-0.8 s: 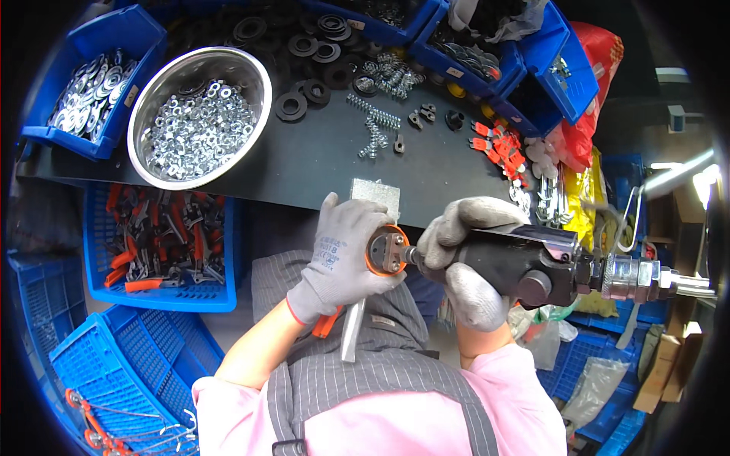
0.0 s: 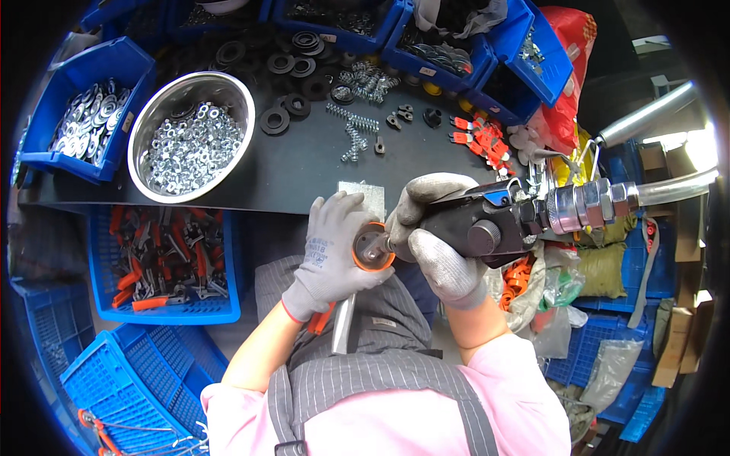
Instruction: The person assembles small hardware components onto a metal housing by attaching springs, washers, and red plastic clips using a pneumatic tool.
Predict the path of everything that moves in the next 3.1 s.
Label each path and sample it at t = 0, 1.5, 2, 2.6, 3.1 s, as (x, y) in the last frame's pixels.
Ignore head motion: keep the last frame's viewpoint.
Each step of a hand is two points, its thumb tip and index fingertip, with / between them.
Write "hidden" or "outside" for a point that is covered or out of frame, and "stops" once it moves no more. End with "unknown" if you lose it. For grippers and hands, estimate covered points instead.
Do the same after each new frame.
black pneumatic wrench: (481, 226) (562, 227) hidden hidden hidden
orange and metal caulking gun assembly: (366, 256) (371, 259) (186, 414) hidden (95, 436)
right hand: (406, 248)/(414, 182) (365, 270)/(365, 252) (389, 296)/(388, 295) (295, 372)/(268, 364) (330, 297)/(319, 293)

